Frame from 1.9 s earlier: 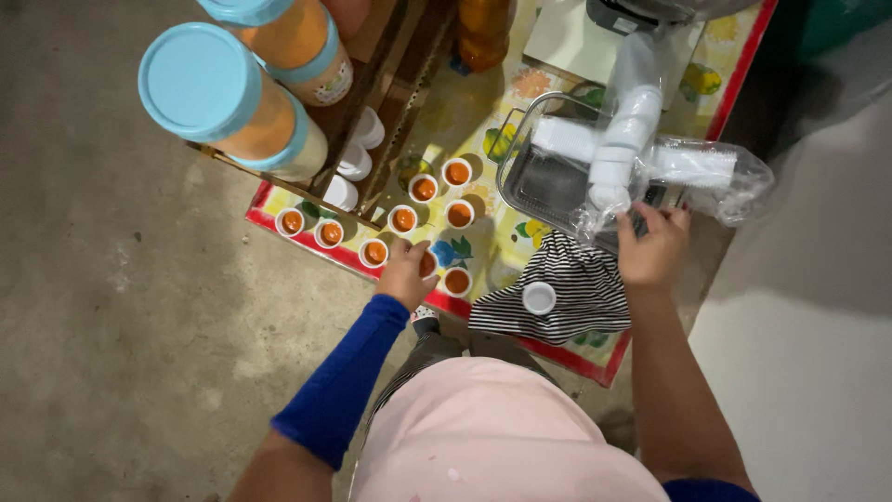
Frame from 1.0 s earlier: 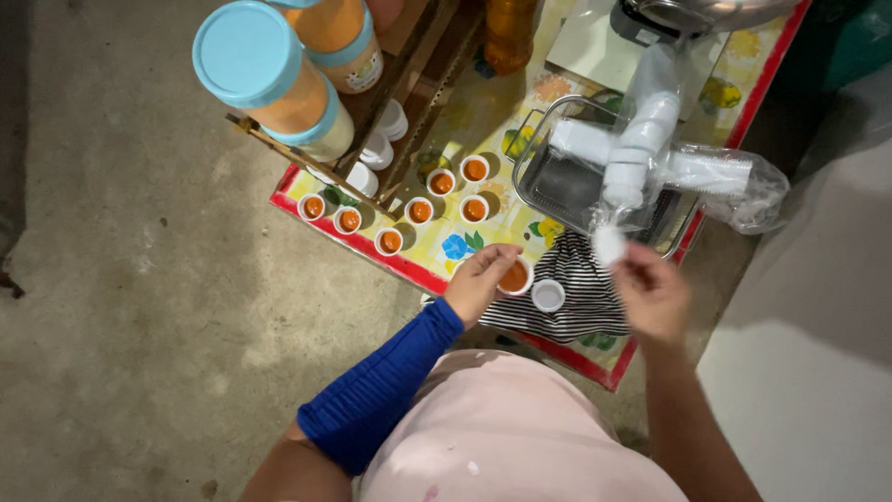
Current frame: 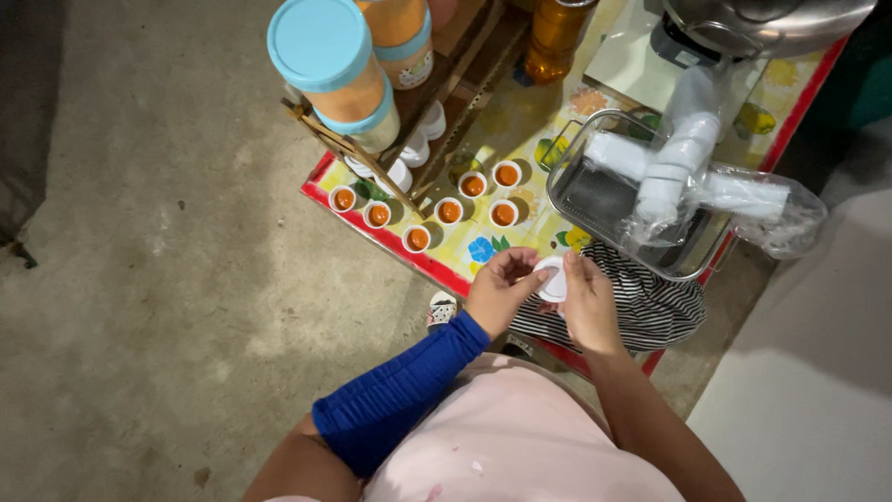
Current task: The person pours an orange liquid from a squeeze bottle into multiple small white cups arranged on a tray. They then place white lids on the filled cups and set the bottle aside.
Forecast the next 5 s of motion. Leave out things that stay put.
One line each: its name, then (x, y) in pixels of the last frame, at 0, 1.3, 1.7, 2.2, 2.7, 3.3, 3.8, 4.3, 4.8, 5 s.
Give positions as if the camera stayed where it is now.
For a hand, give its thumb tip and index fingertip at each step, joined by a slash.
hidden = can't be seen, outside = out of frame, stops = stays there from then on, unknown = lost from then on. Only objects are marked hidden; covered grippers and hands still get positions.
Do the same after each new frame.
small white cup of orange sauce: (553, 282) (533, 269) (500, 245) hidden hidden hidden hidden hidden hidden hidden
small white cup of orange sauce: (343, 199) (343, 199) (343, 199) (343, 199) (343, 199) (339, 203) (335, 218) (425, 255) (514, 268) (550, 272)
small round white lid: (553, 279) (533, 266) (499, 241) hidden hidden hidden hidden hidden hidden hidden
small round white lid: hidden hidden hidden hidden hidden hidden hidden hidden (664, 228) (659, 257)
left hand: (543, 274)/(540, 262) (514, 257)/(519, 258) (478, 248)/(485, 243) (374, 284)/(379, 281) (336, 255)/(343, 253) (335, 196)/(338, 208) (325, 220)/(325, 224) (408, 261)/(417, 240) (490, 265)/(505, 246) (522, 263)/(542, 249)
right hand: (575, 256)/(550, 264) (558, 250)/(541, 254) (521, 231)/(514, 227) (469, 82)/(471, 89) (428, 68)/(430, 77) (479, 104)/(477, 109) (671, 253)/(681, 247) (665, 225)/(678, 216) (676, 236)/(682, 239) (670, 274)/(677, 272)

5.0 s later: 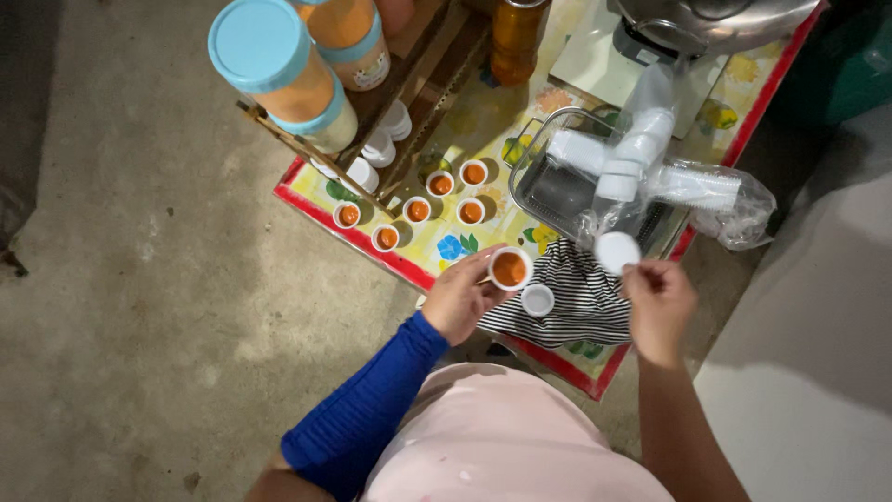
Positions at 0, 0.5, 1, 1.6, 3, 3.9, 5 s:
small white cup of orange sauce: (510, 268) (562, 290) (582, 305) (516, 270) hidden hidden hidden
small white cup of orange sauce: (347, 215) (347, 215) (347, 215) (347, 215) (347, 215) (343, 223) (495, 316)
small round white lid: (617, 252) (566, 290) (581, 301) (517, 268) hidden hidden hidden
left hand: (483, 260)/(504, 246) (537, 273)/(557, 266) (565, 299)/(570, 286) (498, 271)/(507, 266) (348, 241)/(351, 238) (363, 240)/(338, 213) (508, 341)/(492, 295)
right hand: (628, 268)/(635, 266) (564, 317)/(564, 299) (604, 282)/(574, 290) (520, 244)/(514, 259) (398, 62)/(400, 62) (460, 147)/(465, 134) (633, 220)/(641, 221)

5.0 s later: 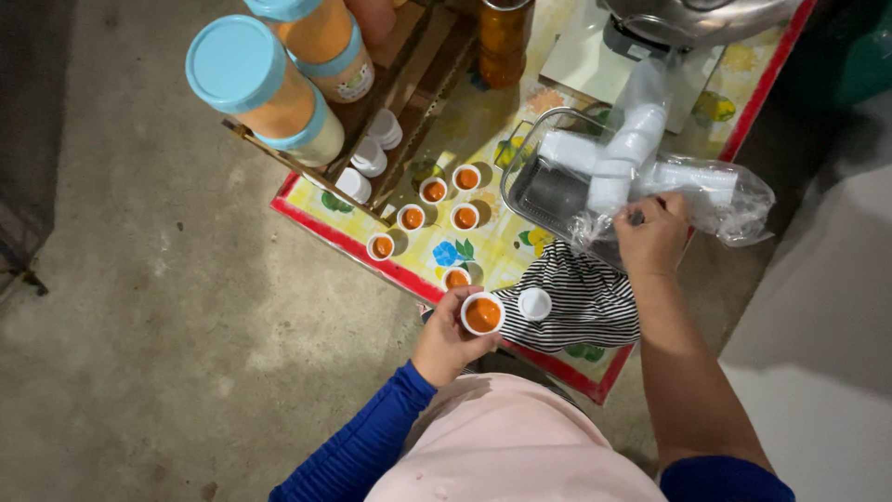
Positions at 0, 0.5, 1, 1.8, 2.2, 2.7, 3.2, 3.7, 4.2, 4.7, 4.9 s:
small white cup of orange sauce: (482, 314) (517, 304) (558, 295) (519, 281) (492, 259) (463, 184) hidden hidden hidden hidden hidden
small round white lid: hidden (643, 245) (562, 295) (519, 280) (493, 261) (461, 186) hidden hidden hidden hidden hidden
left hand: (497, 339)/(481, 293) (517, 306)/(516, 281) (539, 283)/(555, 270) (507, 280)/(513, 277) (471, 255)/(480, 256) (422, 241)/(431, 234) (350, 290)/(349, 280) (344, 299)/(341, 293) stops
right hand: (623, 212)/(632, 213) (646, 259)/(663, 249) (567, 321)/(565, 309) (524, 252)/(519, 270) (488, 235)/(488, 251) (462, 187)/(466, 181) (385, 80)/(383, 75) (382, 27)/(362, 20) (389, 32)/(369, 28) (410, 39)/(385, 36) (405, 28)/(378, 27)

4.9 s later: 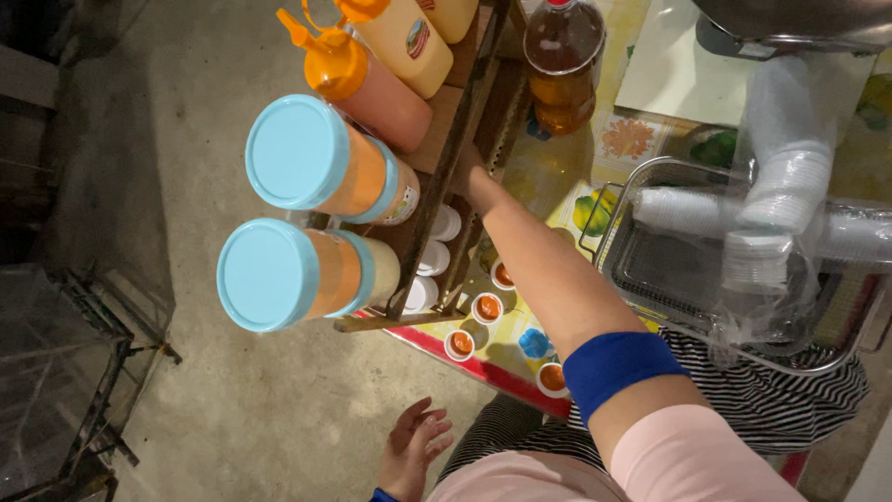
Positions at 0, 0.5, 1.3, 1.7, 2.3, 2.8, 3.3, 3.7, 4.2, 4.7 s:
small white cup of orange sauce: (460, 344) (460, 344) (466, 348) (526, 391) (641, 421) (715, 424) (724, 443) (658, 425) (563, 368) hidden
small round white lid: hidden hidden hidden hidden (872, 341) (736, 458) (721, 432) (657, 414) (563, 362) (521, 293)
left hand: (432, 418)/(427, 401) (428, 417)/(427, 401) (487, 346)/(455, 323) (549, 398)/(516, 364) (659, 428)/(638, 381) (678, 396)/(700, 377) (707, 425)/(702, 392) (641, 408)/(648, 402) (546, 368)/(554, 351) (446, 385)/(450, 368)
right hand: (444, 103)/(413, 107) (416, 130)/(407, 129) (815, 353)/(818, 333) (790, 306)/(811, 292) (891, 359)/outside (731, 478)/(734, 470) (726, 400)/(722, 401) (648, 389)/(658, 381) (565, 348)/(563, 335) (462, 168)/(470, 156)

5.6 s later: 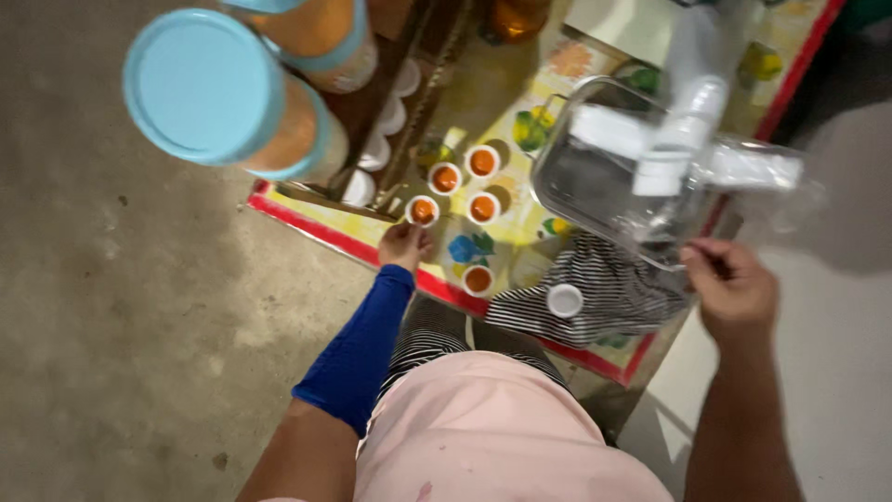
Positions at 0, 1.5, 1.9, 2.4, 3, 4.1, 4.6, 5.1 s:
small white cup of orange sauce: (422, 211) (540, 300) (575, 300) (605, 309) (623, 332) (498, 263) hidden hidden
small round white lid: hidden hidden (689, 222) (638, 319) (619, 323) (498, 259) hidden hidden
left hand: (420, 214)/(420, 216) (520, 290)/(520, 264) (558, 292)/(562, 267) (576, 286)/(593, 275) (613, 319)/(613, 294) (492, 269)/(488, 255) (397, 263)/(394, 244) (407, 264)/(403, 250)
right hand: (685, 250)/(689, 245) (675, 220)/(685, 223) (702, 235)/(709, 238) (634, 331)/(646, 321) (630, 298)/(622, 293) (489, 243)/(490, 249) (413, 40)/(417, 35) (415, 58)/(426, 64)

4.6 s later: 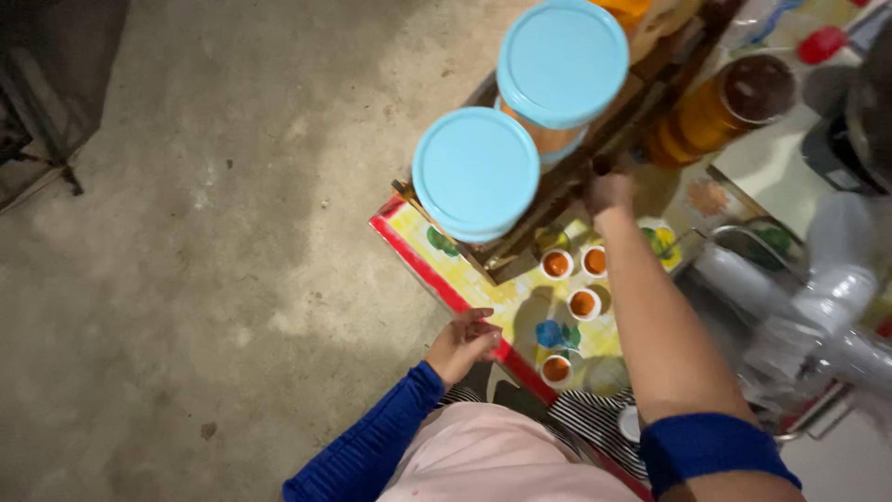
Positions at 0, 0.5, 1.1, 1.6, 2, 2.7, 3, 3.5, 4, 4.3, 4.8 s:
small white cup of orange sauce: (556, 370) (556, 370) (557, 374) (575, 387) (649, 428) (684, 438) (692, 462) (636, 411) (592, 306) (584, 178) hidden
small round white lid: hidden hidden hidden hidden (760, 447) (717, 469) (694, 461) (638, 410) (591, 302) (581, 175) hidden
left hand: (491, 335)/(489, 313) (495, 337)/(493, 320) (556, 401)/(564, 352) (588, 408)/(579, 369) (673, 458)/(656, 408) (678, 440)/(691, 418) (687, 460)/(690, 440) (625, 403)/(629, 392) (556, 340)/(556, 317) (508, 338)/(508, 314) (499, 327)/(501, 311)
right hand: (581, 150)/(583, 145) (574, 163)/(579, 169) (807, 431)/(809, 425) (791, 390)/(806, 393) (779, 460)/(789, 450) (705, 499)/(724, 495) (715, 439)/(696, 438) (659, 392)/(638, 395) (609, 283)/(599, 287) (597, 157)/(595, 165) (595, 152)/(600, 152)

